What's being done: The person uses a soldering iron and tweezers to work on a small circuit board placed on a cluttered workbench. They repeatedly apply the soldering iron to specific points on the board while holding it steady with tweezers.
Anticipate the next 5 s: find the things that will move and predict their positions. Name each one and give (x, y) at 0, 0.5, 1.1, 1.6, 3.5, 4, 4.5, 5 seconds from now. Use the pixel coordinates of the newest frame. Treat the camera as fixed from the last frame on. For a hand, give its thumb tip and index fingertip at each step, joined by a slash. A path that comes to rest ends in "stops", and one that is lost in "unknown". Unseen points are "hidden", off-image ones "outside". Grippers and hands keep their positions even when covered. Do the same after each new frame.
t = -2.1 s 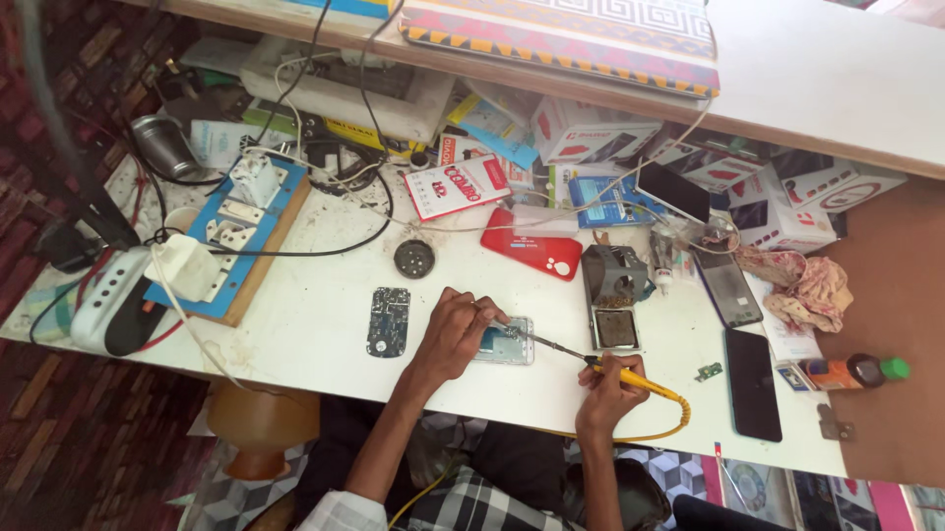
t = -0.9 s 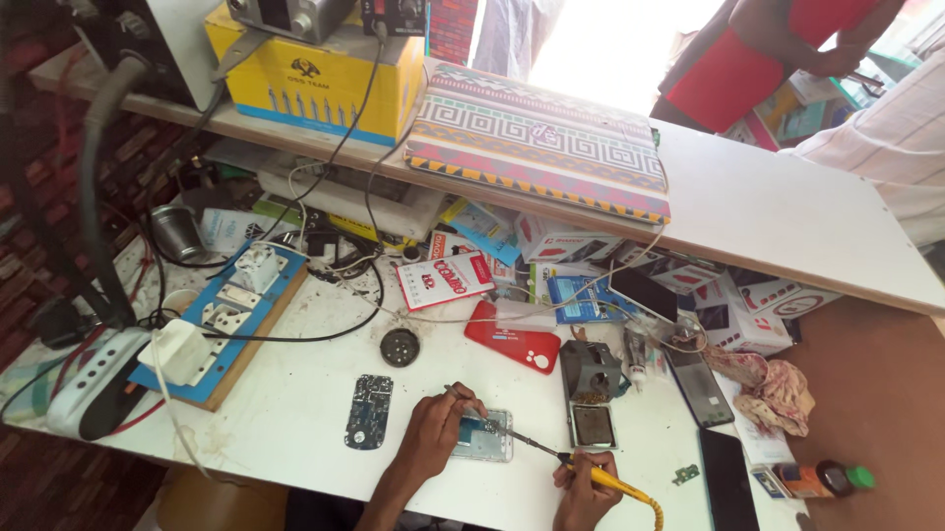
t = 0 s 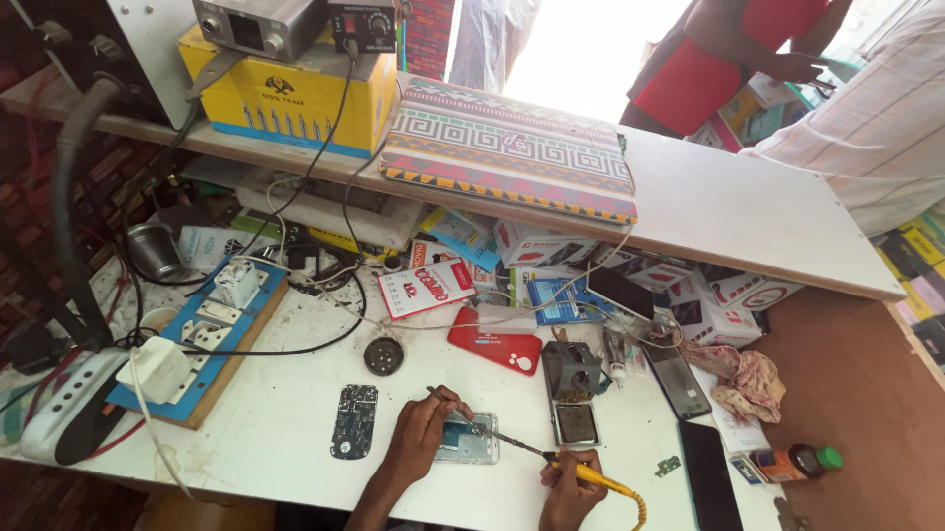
metal tweezers: (450, 406) (452, 410) (466, 447) hidden hidden hidden hidden (422, 408)
left hand: (449, 399)/(460, 414) (446, 393)/(458, 408) (487, 471)/(487, 444) outside/(457, 508) unknown
right hand: (568, 445)/(564, 457) (569, 446)/(565, 455) (568, 441)/(568, 454) (572, 443)/(570, 450) (571, 403)/(573, 421) (567, 407)/(566, 420) (569, 434)/(565, 446) (567, 441)/(565, 458)

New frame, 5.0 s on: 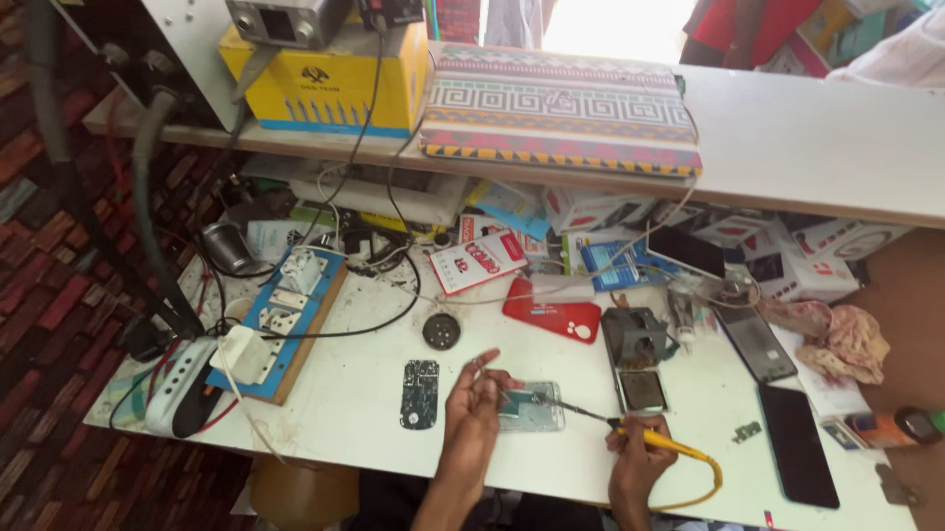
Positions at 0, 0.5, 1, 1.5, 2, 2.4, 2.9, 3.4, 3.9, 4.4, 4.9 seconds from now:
metal tweezers: (481, 381) (491, 361) (480, 347) (488, 351) (514, 375) (508, 376) (505, 370) (505, 379) (506, 384) (512, 386) (500, 379)
left hand: (493, 379)/(499, 355) (488, 348)/(506, 338) (478, 335)/(484, 333) (495, 345)/(500, 346) (518, 362)/(522, 368) (510, 376)/(521, 366) (508, 374)/(517, 369) (507, 382)/(518, 385) (502, 378)/(518, 391) (506, 387)/(521, 394) (499, 377)/(516, 384)

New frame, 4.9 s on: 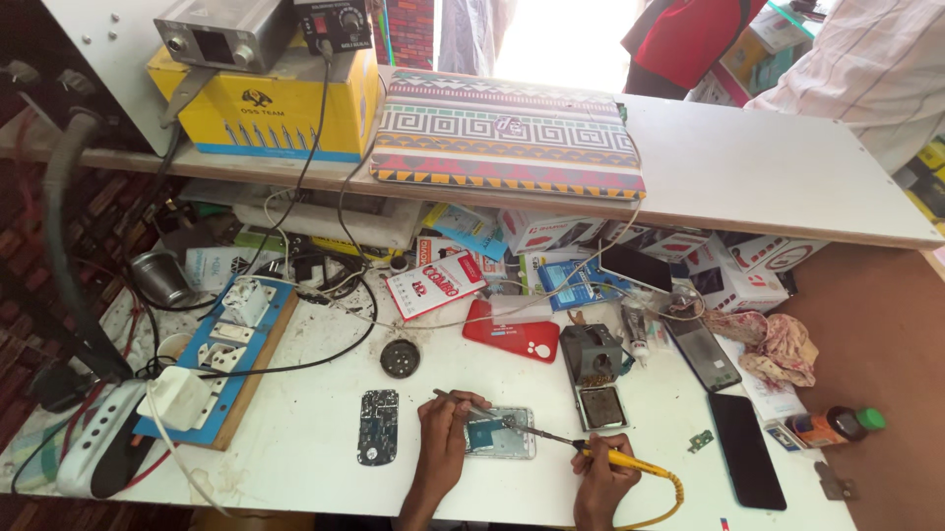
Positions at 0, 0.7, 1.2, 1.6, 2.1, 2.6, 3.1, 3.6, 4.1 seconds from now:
metal tweezers: (464, 403) (457, 394) (469, 398) (443, 394) (443, 393) (425, 393) (427, 408) (430, 397) (452, 385)
left hand: (462, 400)/(480, 407) (459, 395)/(474, 394) (467, 395)/(479, 392) (446, 389)/(462, 388) (445, 388)/(459, 386) (425, 386)/(443, 385) (430, 403)/(442, 403) (423, 393)/(435, 391) (455, 384)/(470, 384)

